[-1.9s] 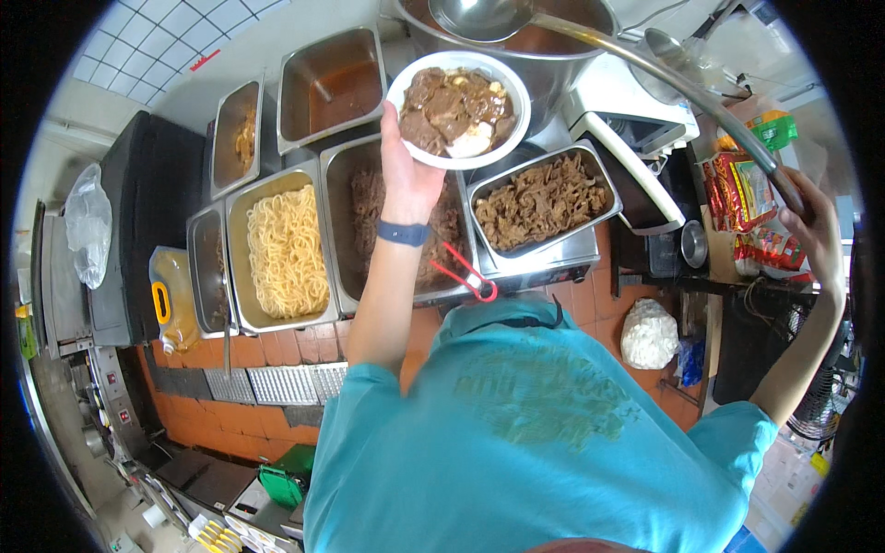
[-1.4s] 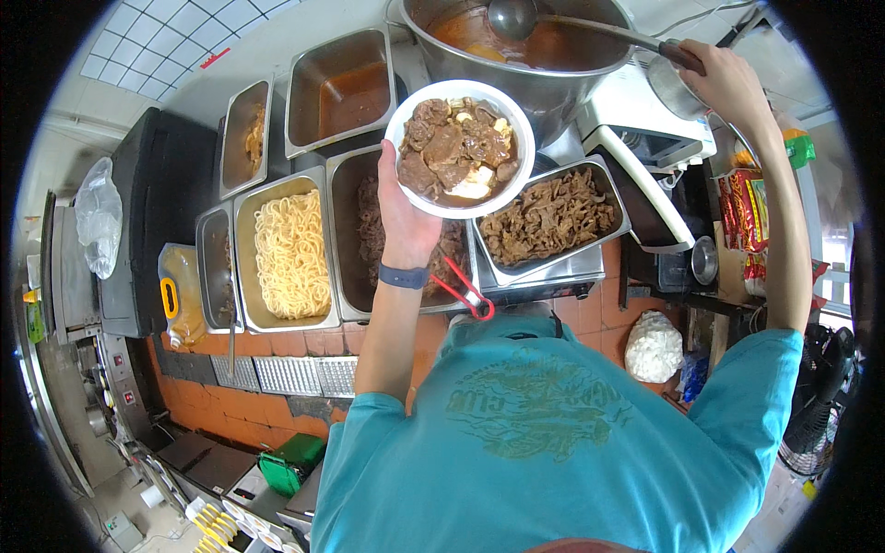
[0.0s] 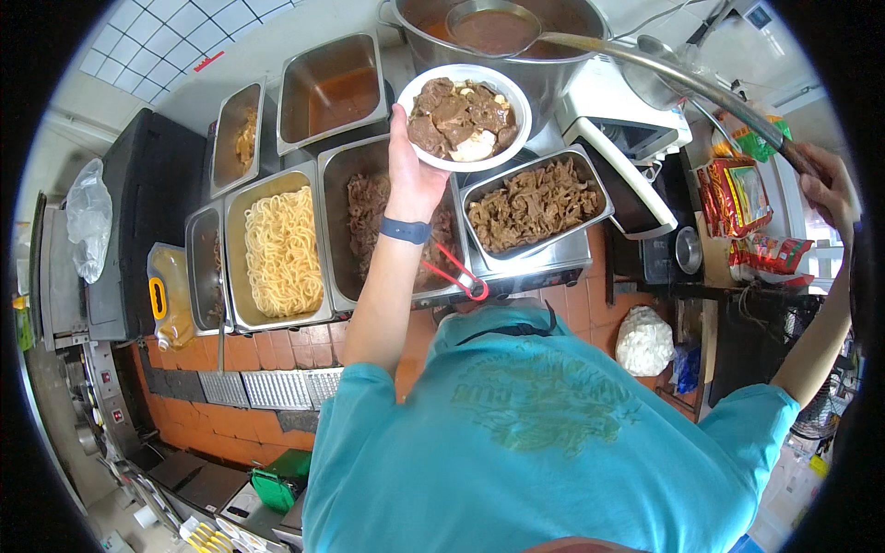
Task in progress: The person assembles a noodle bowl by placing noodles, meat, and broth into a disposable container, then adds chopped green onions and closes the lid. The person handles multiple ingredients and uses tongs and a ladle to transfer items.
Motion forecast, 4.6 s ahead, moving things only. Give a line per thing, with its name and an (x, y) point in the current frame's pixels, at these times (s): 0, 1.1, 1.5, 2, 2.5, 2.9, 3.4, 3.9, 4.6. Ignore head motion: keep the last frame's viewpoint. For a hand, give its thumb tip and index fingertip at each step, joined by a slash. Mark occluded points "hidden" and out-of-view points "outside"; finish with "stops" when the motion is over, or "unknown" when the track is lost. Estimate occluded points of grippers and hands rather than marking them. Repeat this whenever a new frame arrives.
white disposable bowl of beef noodle soup: (462, 118) (442, 124) (423, 161) (395, 218) (390, 245) (396, 242) (410, 249) (411, 265) (398, 276)
long steel ladle with wooden handle: (650, 62) (623, 83) (603, 42) (603, 36) (570, 44) (563, 50) (560, 37) (554, 36) (571, 48)
orange spice bag: (467, 43) (467, 43) (467, 43) (467, 43) (467, 43) (467, 43) (476, 13) (462, 11) outside
left hand: (394, 106)/(430, 96) (370, 117)/(406, 102) (353, 160)/(387, 140) (331, 235)/(355, 210) (332, 272)/(352, 242) (338, 270)/(360, 238) (354, 278)/(374, 246) (351, 297)/(368, 262) (336, 307)/(354, 274)
right hand: (797, 170)/(796, 143) (770, 249)/(780, 213) (711, 115)/(712, 90) (674, 56)/(668, 44) (618, 48)/(623, 42) (613, 52)/(621, 53) (633, 59)/(637, 59) (643, 75)/(644, 68) (651, 125)/(659, 110)

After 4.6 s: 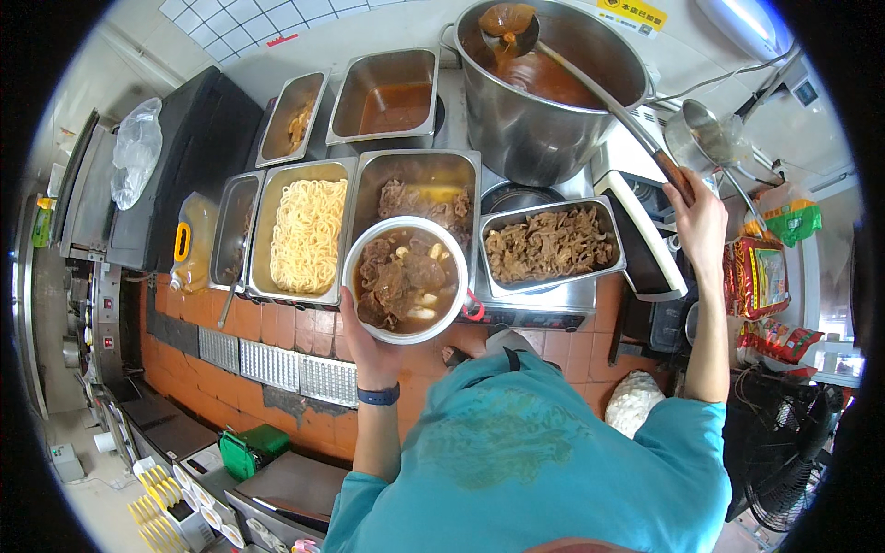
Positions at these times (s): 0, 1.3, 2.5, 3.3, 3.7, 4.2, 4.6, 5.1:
white disposable bowl of beef noodle soup: (405, 279) (396, 288) (385, 310) (379, 287) (390, 276) (397, 275) (405, 275) (413, 273)
long steel ladle with wooden handle: (608, 100) (606, 101) (643, 107) (666, 82) (649, 71) (619, 91) (616, 101) (618, 99)
orange spice bag: (506, 19) (523, 13) hidden hidden hidden hidden hidden hidden
left hand: (342, 291)/(366, 268) (334, 302)/(358, 278) (325, 321)/(347, 297) (325, 304)/(344, 278) (342, 292)/(355, 271) (352, 288)/(364, 268) (356, 291)/(371, 269) (362, 291)/(377, 268)
right hand: (671, 185)/(682, 173) (653, 215)/(665, 200) (698, 184)/(703, 173) (740, 148)/(743, 131) (734, 108)/(728, 87) (700, 112)/(690, 91) (688, 105)/(689, 100) (697, 127)/(697, 135)

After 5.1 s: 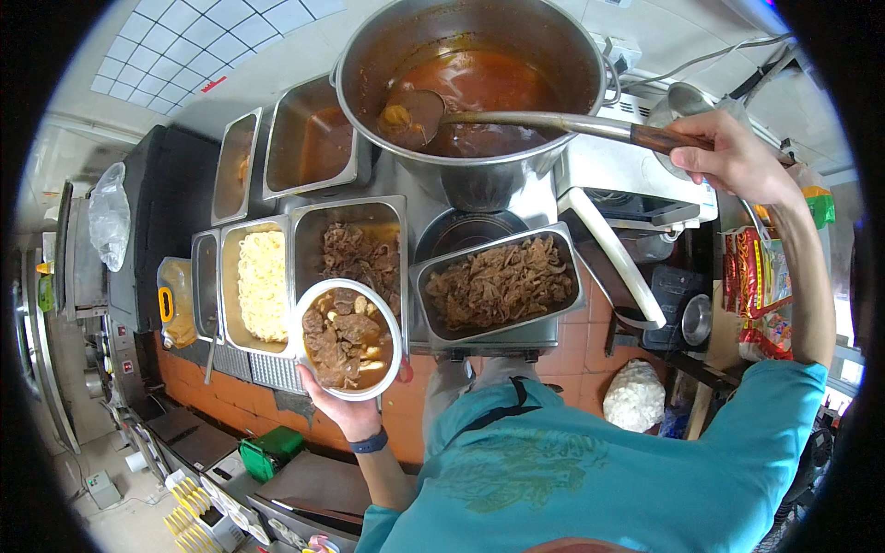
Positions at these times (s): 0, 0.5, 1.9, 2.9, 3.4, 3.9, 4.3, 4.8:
white disposable bowl of beef noodle soup: (346, 339) (354, 335) (357, 342) (349, 351) (345, 362) (341, 373) (341, 374) (341, 380)
long steel ladle with wooden handle: (553, 120) (539, 115) (499, 144) (500, 164) (468, 186) (333, 187) (350, 180) (541, 88)
clump of cooked ginger and spices: (397, 119) (373, 90) (319, 88) (317, 86) (178, 210) (246, 191) (267, 200) (296, 213)
right hand: (670, 155)/(674, 159) (663, 176)/(670, 194) (629, 246)/(600, 251) (595, 306)/(581, 289) (610, 370)/(598, 339) (418, 233)/(427, 218) (453, 252)/(457, 214) (645, 222)/(667, 179)

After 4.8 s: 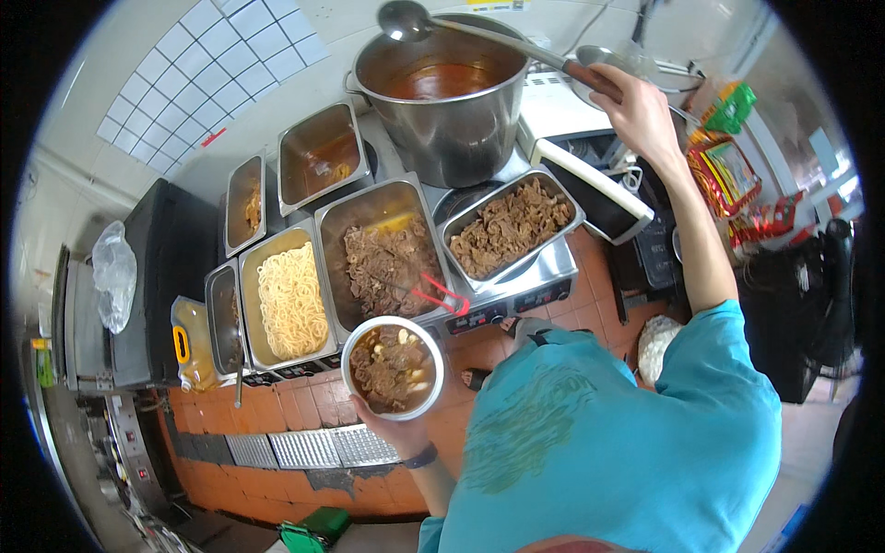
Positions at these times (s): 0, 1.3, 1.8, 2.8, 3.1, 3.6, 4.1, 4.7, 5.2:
white disposable bowl of beef noodle soup: (393, 368) outside outside outside outside outside outside outside outside
left hand: (352, 400)/(360, 370) outside/(428, 547) outside outside outside outside outside unknown
right hand: (594, 91)/(594, 65) (346, 269)/(331, 271) (409, 546)/(406, 545) outside outside outside outside outside outside

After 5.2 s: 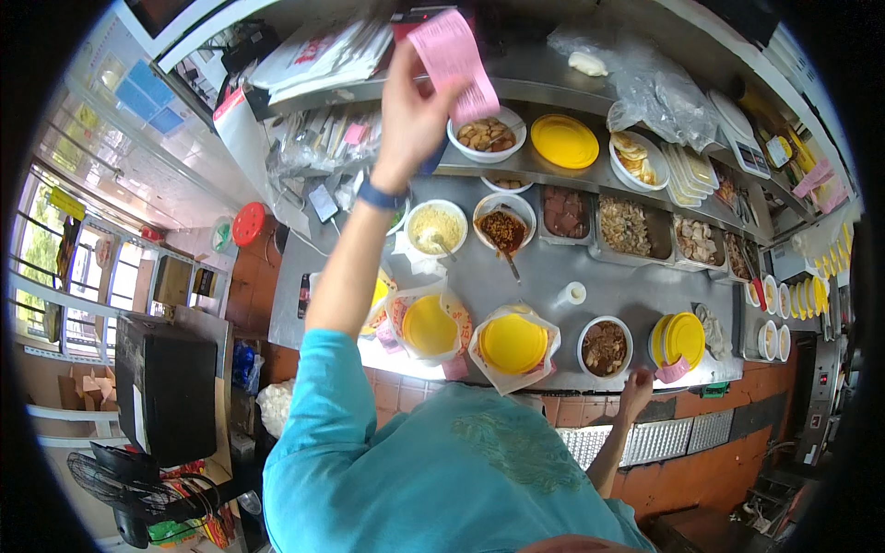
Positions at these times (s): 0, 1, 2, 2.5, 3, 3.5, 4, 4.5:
pink order receipt: (455, 64) (414, 283) (452, 307) (541, 188) (613, 56) (605, 90) hidden hidden
left hand: (459, 79)/(437, 41) (399, 262)/(407, 245) (447, 295)/(449, 256) (475, 310)/(468, 265) (448, 331)/(456, 310) (468, 342)/(477, 329) (495, 376)/(505, 364) (517, 399)/(526, 391)
right hand: (630, 369)/(634, 367) (450, 160)/(451, 163) (437, 258)/(450, 238) (566, 119)/(554, 133) outside (599, 58)/(587, 72) (617, 377)/(615, 381) (605, 379)/(603, 382)

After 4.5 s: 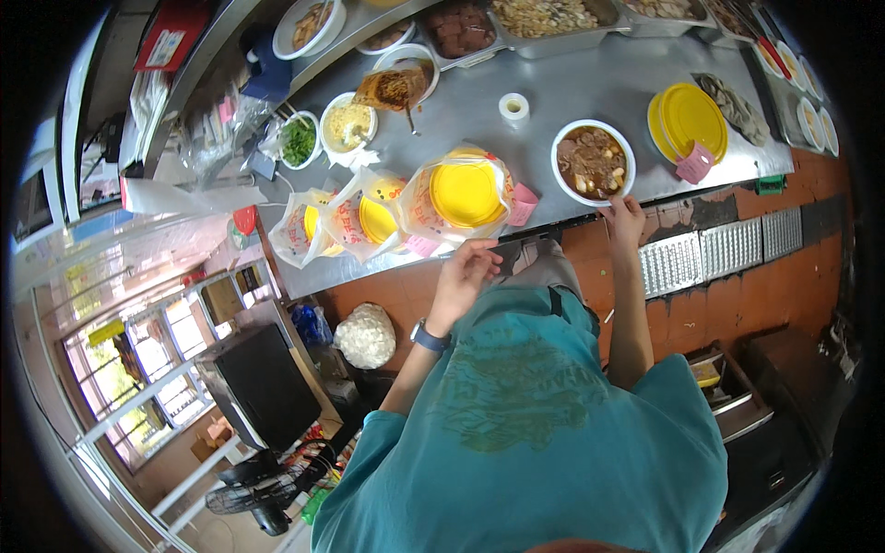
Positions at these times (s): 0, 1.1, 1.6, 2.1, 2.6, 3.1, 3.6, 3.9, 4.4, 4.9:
white disposable bowl of beef noodle soup: (592, 162) (308, 206) (286, 210) (290, 210) (287, 203) (286, 201) (282, 215) (277, 217) (280, 213) (308, 201)
small metal garlic spoon: (359, 134) (359, 134) (380, 123) (375, 120) (377, 124) (349, 132) (315, 144) stops
pinch of chopped green herbs: hidden hidden hidden hidden hidden hidden hidden (329, 123) (327, 132) (305, 191)
left hand: (485, 259)/(494, 245) (329, 229)/(320, 199) (298, 238)/(292, 220) (304, 241)/(296, 223) (300, 232)/(293, 214) (305, 226)/(295, 205) (306, 247)/(295, 224) (308, 247)/(296, 226) (308, 239)/(297, 215) (332, 225)/(320, 194)
right hand: (614, 195)/(612, 198) (386, 183)/(390, 180) (401, 132)/(403, 123) (381, 118)/(387, 115) (398, 124)/(395, 129) (344, 158)/(347, 152) (323, 131)/(325, 116) (336, 127)/(336, 120) (322, 131)/(327, 124) (310, 186)/(308, 179)

